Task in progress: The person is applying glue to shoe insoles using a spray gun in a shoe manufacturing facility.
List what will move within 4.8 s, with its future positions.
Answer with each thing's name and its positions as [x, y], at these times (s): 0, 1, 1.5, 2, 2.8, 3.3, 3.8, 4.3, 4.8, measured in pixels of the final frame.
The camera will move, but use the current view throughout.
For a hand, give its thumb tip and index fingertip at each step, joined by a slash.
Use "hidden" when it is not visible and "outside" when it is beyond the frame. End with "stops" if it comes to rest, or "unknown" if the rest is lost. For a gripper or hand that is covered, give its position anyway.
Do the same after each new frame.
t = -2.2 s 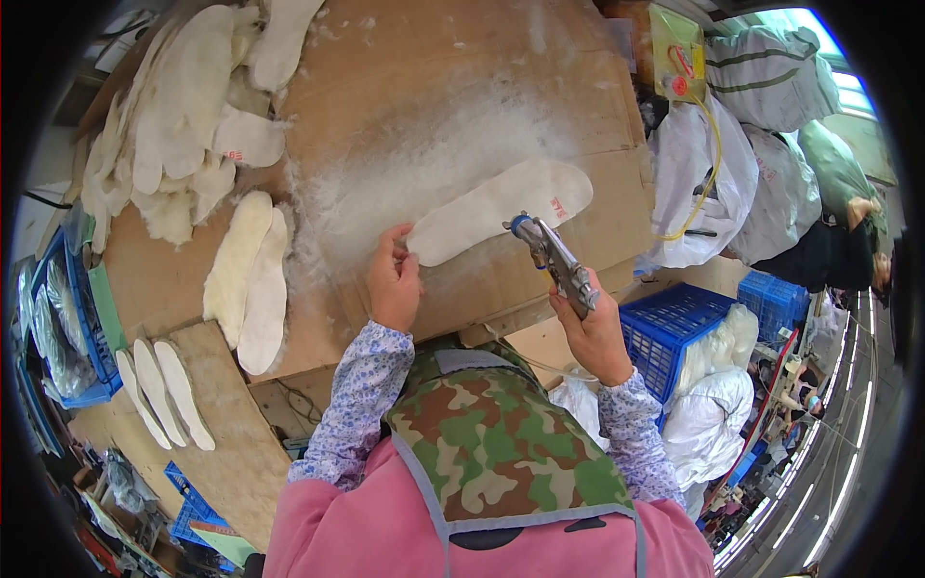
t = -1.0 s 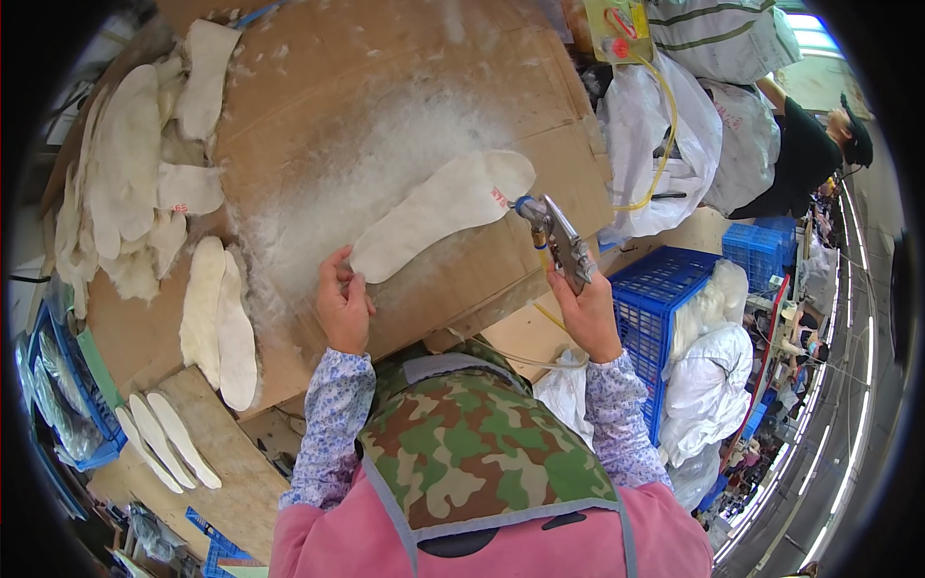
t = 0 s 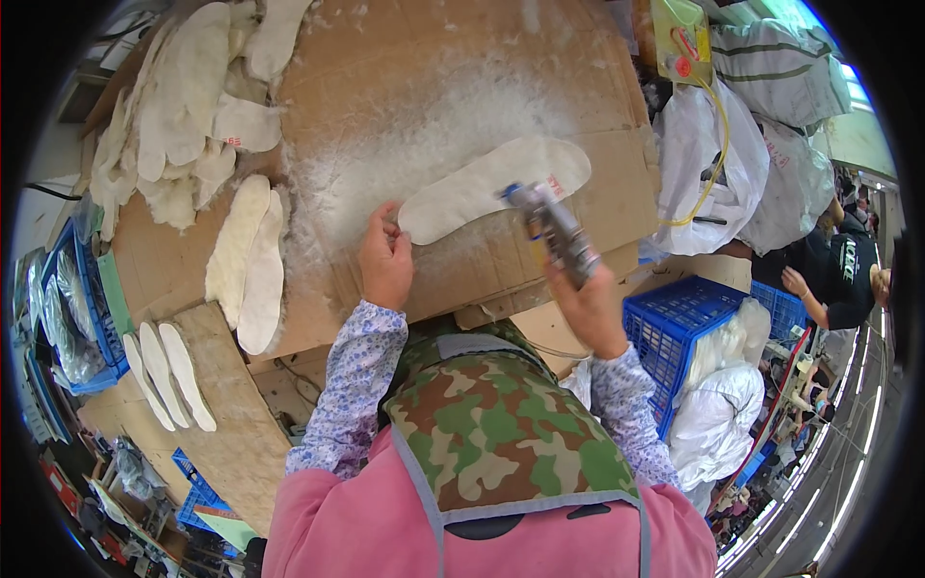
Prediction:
metal glue spray gun: [555, 228] [639, 156] [561, 157] [601, 159] hidden hidden [646, 128] stops
white insole with red stamp: [494, 184] [254, 227] [218, 341] [217, 358] [212, 350] [112, 293] [260, 115] [360, 105] [368, 103]
brown rectangular board: [207, 412] [207, 412] [207, 412] [207, 435] [229, 475] [117, 457] [87, 268] [109, 205] [97, 255]
white fleece insole: [162, 374] [162, 374] [162, 374] [162, 374] [156, 384] [29, 344] [142, 24] outside outside
white fleece insole: [186, 376] [186, 376] [186, 376] [186, 376] [181, 383] [61, 346] [174, 81] [276, 18] [269, 20]
left hand: [403, 234]/[399, 209] [181, 376]/[151, 313] [234, 424]/[221, 414] [240, 428]/[231, 430] [294, 459]/[288, 451] [240, 490]/[224, 479] [206, 406]/[192, 388] [225, 359]/[213, 333] [235, 372]/[220, 350]
right hand: [552, 270]/[556, 253] [637, 171]/[621, 162] [570, 179]/[560, 171] [597, 172]/[589, 166] [561, 65]/[559, 59] [632, 75]/[637, 61] outside [558, 54]/[549, 33] [588, 68]/[584, 66]

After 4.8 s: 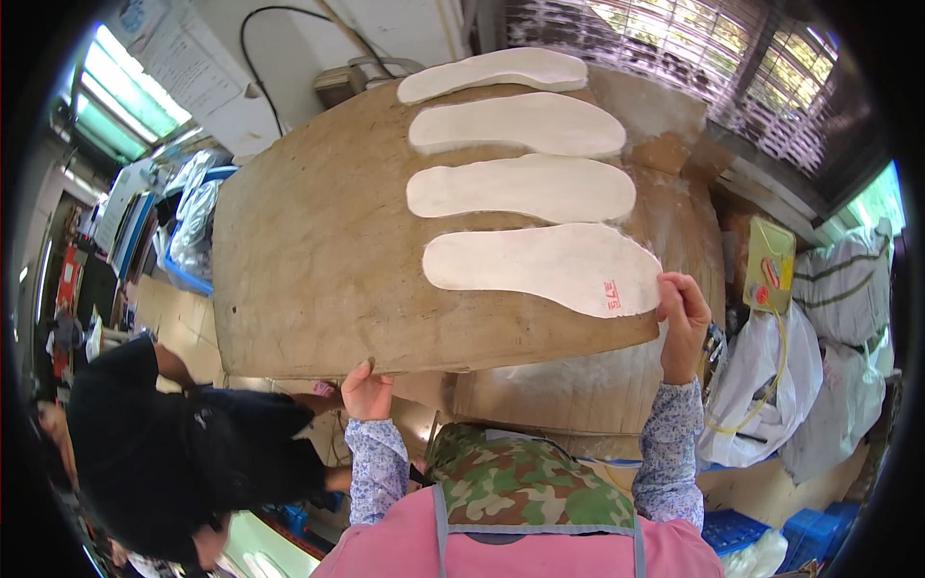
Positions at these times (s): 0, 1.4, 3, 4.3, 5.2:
white insole with red stamp: [543, 264] [315, 369] [306, 369] stops
white fleece insole: [391, 303] [391, 303] [391, 303] [516, 320] [582, 360]
brown rectangular board: [426, 238] [268, 475] [273, 409] stops
white fleece insole: [491, 71] [218, 346] [237, 338] stops
white fleece insole: [517, 124] [245, 353] [259, 346] stops
white fleece insole: [520, 188] [274, 368] [279, 362] stops
left hand: [358, 368]/[357, 348] [338, 490]/[336, 486] [337, 427]/[344, 418] [487, 332]/[507, 312] [512, 356]/[513, 325]
right hand: [664, 285]/[662, 283] [497, 292]/[484, 297] [428, 333]/[426, 320] [527, 300]/[523, 292] [682, 366]/[688, 362]

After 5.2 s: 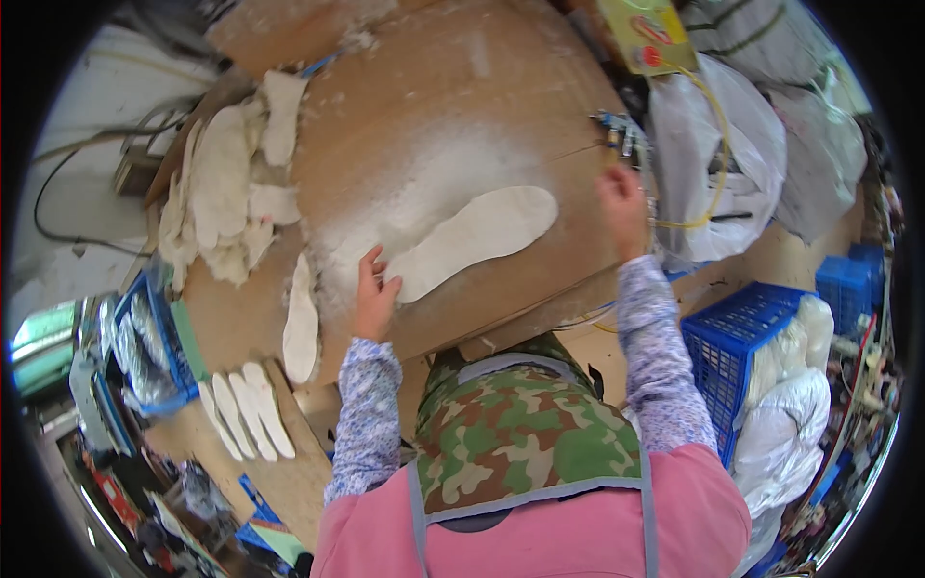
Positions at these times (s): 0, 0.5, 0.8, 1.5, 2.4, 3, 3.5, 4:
metal glue spray gun: [622, 137] [633, 139] [634, 141] [515, 262] [425, 323] [454, 303] [491, 278] [534, 255]
left hand: [394, 281]/[377, 250] [400, 294]/[386, 278] [397, 296]/[384, 283] [406, 285]/[394, 274] [412, 289]/[404, 278] [411, 291]/[403, 273] stops
right hand: [597, 180]/[604, 171] [646, 172]/[657, 167] [641, 175]/[656, 172] [536, 313]/[530, 297] [473, 353]/[456, 324] [492, 334]/[481, 313] [520, 313]/[513, 293] [551, 296]/[549, 282]

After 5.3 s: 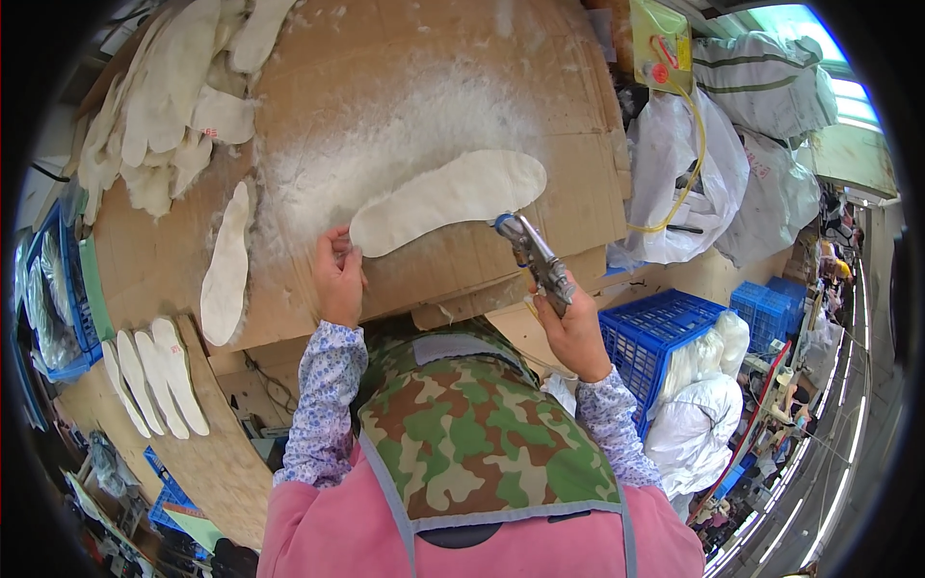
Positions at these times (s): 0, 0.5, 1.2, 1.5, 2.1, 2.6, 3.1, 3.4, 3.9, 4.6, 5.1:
metal glue spray gun: [536, 257] [624, 234] [530, 230] [347, 300] [248, 365] [280, 348] [278, 358] [298, 361] [334, 341] [494, 306] [574, 274]
white fleece insole: [448, 197] [438, 199] [153, 437] [137, 535] [151, 547] [157, 516] [174, 504] [177, 471] stops
white fleece insole: [225, 266] [225, 266] [225, 266] [225, 266] [225, 266] [225, 266] [225, 266] [225, 266] [225, 266] [249, 254] [305, 241]
left hand: [355, 248]/[347, 229] [353, 246]/[346, 218] [151, 518]/[128, 489] [151, 556]/[134, 539] [156, 535]/[150, 536] [194, 517]/[186, 513] [228, 505]/[228, 511] [240, 520]/[239, 521] [169, 471]/[161, 462] [243, 205]/[242, 184] [260, 248]/[295, 137]
right hand: [540, 299]/[540, 279] [607, 281]/[610, 255] [534, 295]/[530, 249] [373, 354]/[364, 315] [285, 402]/[274, 375] [313, 389]/[301, 361] [308, 400]/[301, 368] [324, 402]/[317, 371] [351, 390]/[344, 353] [481, 350]/[480, 333] [556, 321]/[554, 302]

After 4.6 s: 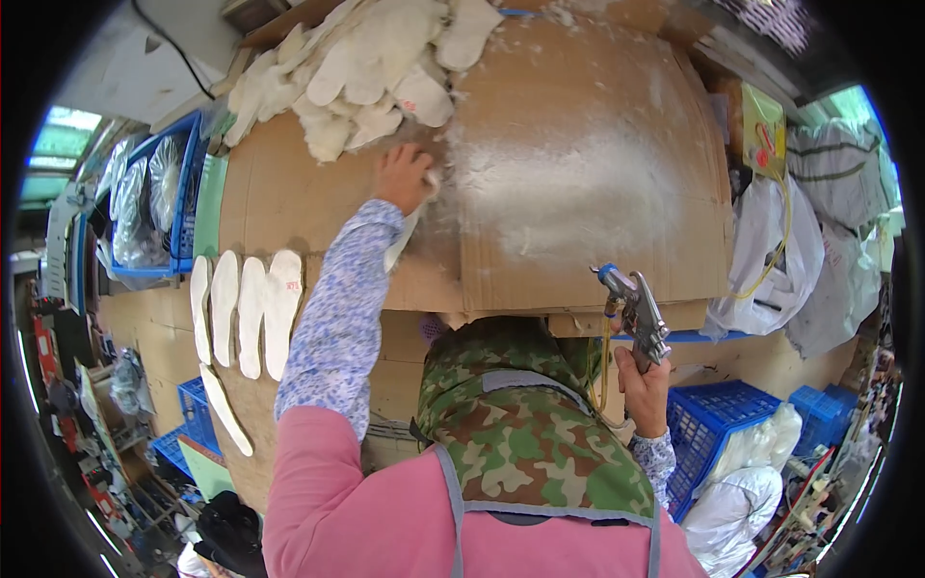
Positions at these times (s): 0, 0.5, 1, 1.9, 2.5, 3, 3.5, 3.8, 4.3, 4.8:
metal glue spray gun: [639, 314] [693, 307] [709, 340] [589, 282] [580, 274] [610, 260] [642, 257] [664, 256] [696, 261] [708, 264]
white fleece insole: [409, 224] [582, 185] [596, 200] [594, 210] stops
left hand: [418, 179]/[425, 160] [567, 173]/[606, 120] [532, 210]/[528, 186] [513, 228]/[512, 216] [513, 232]/[509, 217] [514, 234]/[512, 212] stops
right hand: [620, 350]/[621, 336] [674, 344]/[675, 328] [687, 367]/[692, 349] [591, 321]/[595, 287] [585, 312]/[591, 282] [610, 297]/[614, 273] [635, 292]/[641, 271] [653, 289]/[660, 274] [679, 293]/[686, 279] [688, 297]/[691, 282]

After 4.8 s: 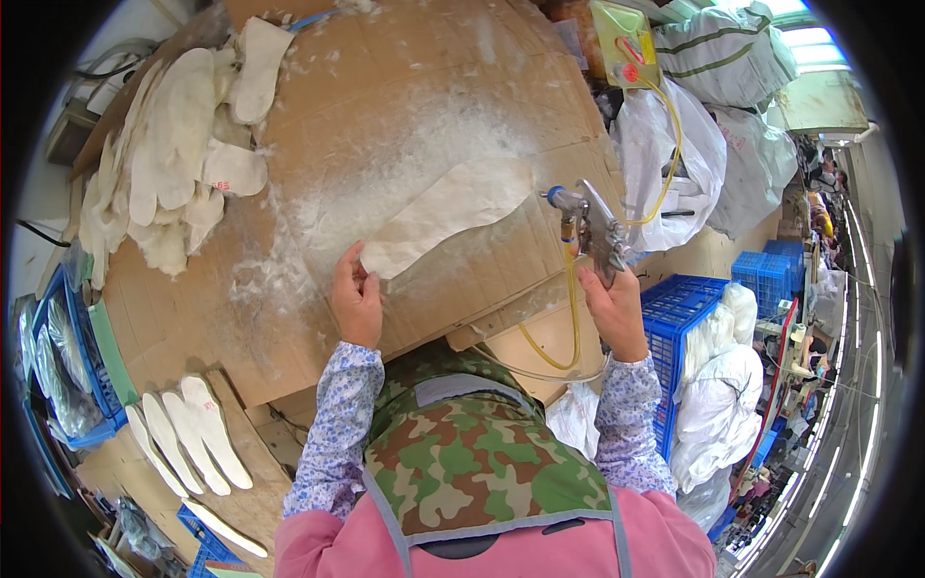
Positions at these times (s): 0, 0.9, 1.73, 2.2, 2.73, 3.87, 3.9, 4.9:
metal glue spray gun: [594, 228] [579, 223] [570, 230] [522, 247] [527, 224] hidden hidden hidden
white fleece insole: [447, 211] [440, 220] [445, 211] [443, 210] [443, 206] [275, 463] [274, 476] [240, 508]
left hand: [371, 275]/[360, 245] [489, 223]/[507, 203] [366, 272]/[352, 248] [377, 268]/[362, 249] [379, 267]/[367, 246] [280, 546]/[254, 524] [288, 550]/[264, 531] [296, 551]/[289, 551]
right hand: [581, 272]/[581, 254] [577, 260]/[583, 237] [568, 265]/[572, 248] [528, 286]/[529, 262] [532, 267]/[532, 253] [300, 337]/[289, 332] [284, 365]/[275, 361] [182, 487]/[181, 484]

